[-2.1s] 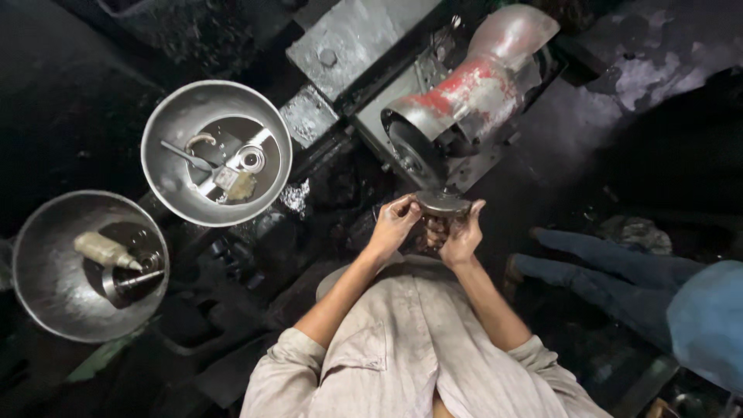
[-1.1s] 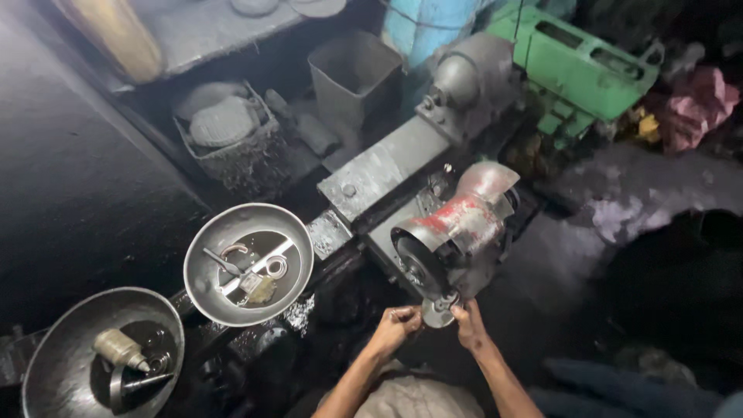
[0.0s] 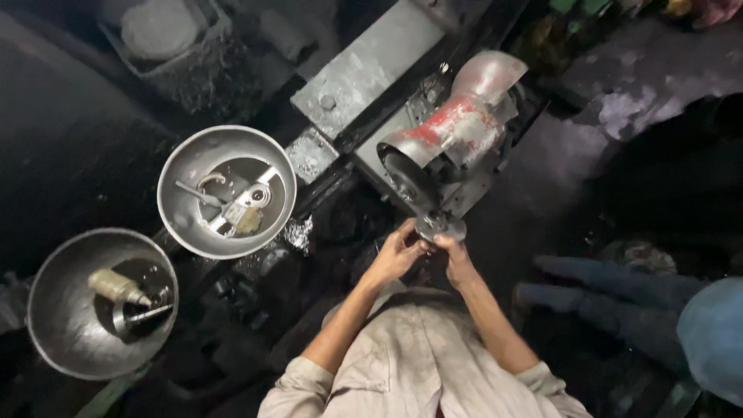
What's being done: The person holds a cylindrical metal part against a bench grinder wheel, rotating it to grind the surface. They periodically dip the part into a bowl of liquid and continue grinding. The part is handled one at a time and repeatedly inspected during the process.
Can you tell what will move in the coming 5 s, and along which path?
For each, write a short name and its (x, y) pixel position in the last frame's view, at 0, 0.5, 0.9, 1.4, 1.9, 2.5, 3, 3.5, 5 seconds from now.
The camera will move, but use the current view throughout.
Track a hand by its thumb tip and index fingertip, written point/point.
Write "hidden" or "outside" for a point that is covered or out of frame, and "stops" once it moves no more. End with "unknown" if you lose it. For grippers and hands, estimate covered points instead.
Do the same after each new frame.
left hand: (431, 242)/(433, 227) (412, 245)/(417, 238) (430, 235)/(434, 227) (430, 222)/(432, 214) (439, 228)/(443, 217) (427, 226)/(433, 217) (433, 232)/(438, 219) (418, 225)/(422, 217) (419, 224)/(422, 217)
right hand: (438, 237)/(428, 225) (432, 246)/(420, 231) (438, 249)/(440, 227) (436, 226)/(435, 211) (446, 243)/(449, 215) (437, 231)/(435, 205) (442, 245)/(444, 219) (428, 226)/(425, 220) (462, 213)/(431, 209)

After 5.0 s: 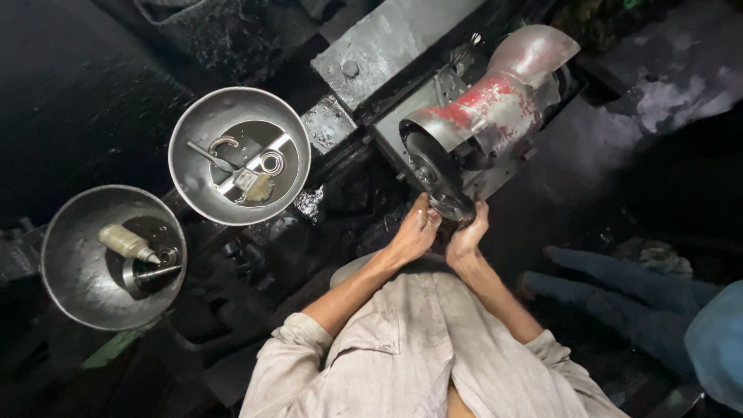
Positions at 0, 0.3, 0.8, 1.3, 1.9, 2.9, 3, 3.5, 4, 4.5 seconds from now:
metal disc with shaft: (452, 209) (453, 223) (449, 214) (449, 202) (460, 240) (448, 203) (445, 205) (443, 224) (459, 213) (454, 238)
left hand: (436, 206)/(439, 199) (438, 229)/(441, 207) (432, 215)/(434, 208) (432, 203)/(427, 201) (441, 256)/(448, 216) (438, 200)/(440, 202) (433, 206)/(434, 206) (426, 232)/(439, 213) (441, 218)/(453, 206) (442, 251)/(450, 225)
right hand: (482, 199)/(450, 192) (490, 213)/(471, 203) (483, 205)/(449, 202) (482, 192)/(443, 190) (506, 216)/(454, 221) (481, 187)/(438, 204) (479, 192)/(437, 208) (471, 230)/(440, 223) (477, 223)/(457, 215) (488, 220)/(452, 238)

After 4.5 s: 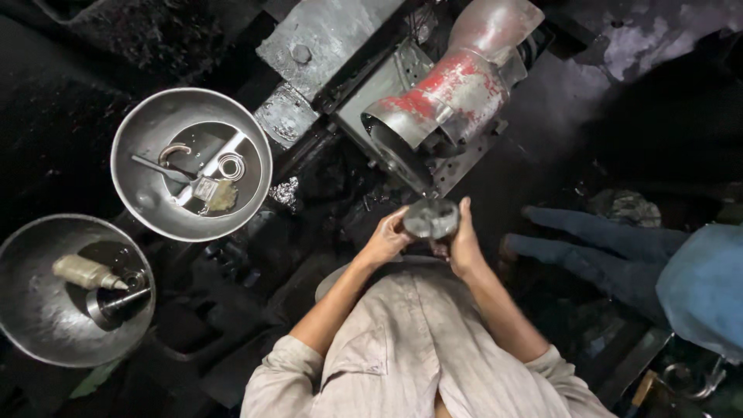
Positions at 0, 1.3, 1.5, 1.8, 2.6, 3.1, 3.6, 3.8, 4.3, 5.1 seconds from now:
metal disc with shaft: (432, 219) (436, 204) (430, 186) (430, 186) (440, 193) (411, 223) (414, 194) (413, 190) (412, 188) (423, 190)
left hand: (422, 234)/(427, 206) (422, 224)/(421, 197) (421, 197)/(419, 190) (421, 198)/(419, 190) (415, 200)/(418, 204) (400, 238)/(412, 204) (397, 202)/(407, 197) (405, 195)/(406, 201) (405, 189)/(408, 204) (399, 188)/(400, 208)
right hand: (463, 198)/(430, 220) (431, 224)/(433, 207) (434, 197)/(429, 195) (440, 190)/(428, 193) (479, 176)/(433, 191) (436, 184)/(398, 225) (424, 196)/(412, 205) (427, 190)/(412, 200) (425, 183)/(414, 195) (437, 190)/(428, 210)

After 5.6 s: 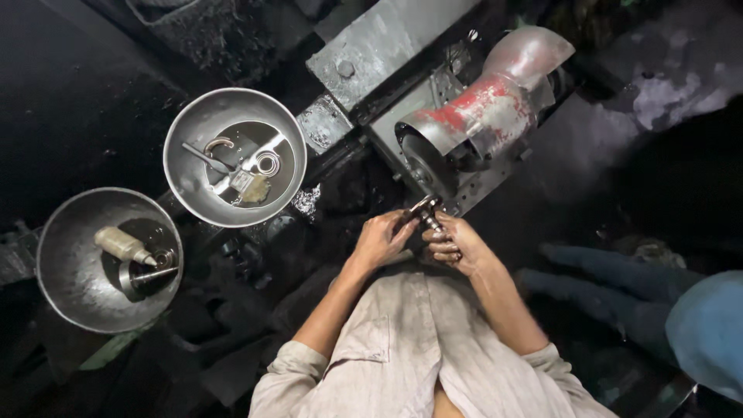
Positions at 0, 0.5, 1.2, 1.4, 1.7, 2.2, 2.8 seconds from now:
metal disc with shaft: (424, 211) (428, 211) (440, 215) (425, 223) (420, 215) (421, 214) (426, 213)
left hand: (416, 223)/(414, 217) (422, 216)/(409, 219) (430, 226)/(423, 214) (416, 230)/(414, 218) (413, 222)/(412, 208) (419, 213)/(417, 203) (430, 208)/(417, 209)
right hand: (436, 213)/(435, 226) (440, 208)/(437, 221) (445, 223)/(438, 243) (436, 225)/(429, 245) (434, 216)/(427, 236) (436, 215)/(430, 235) (439, 215)/(436, 234)

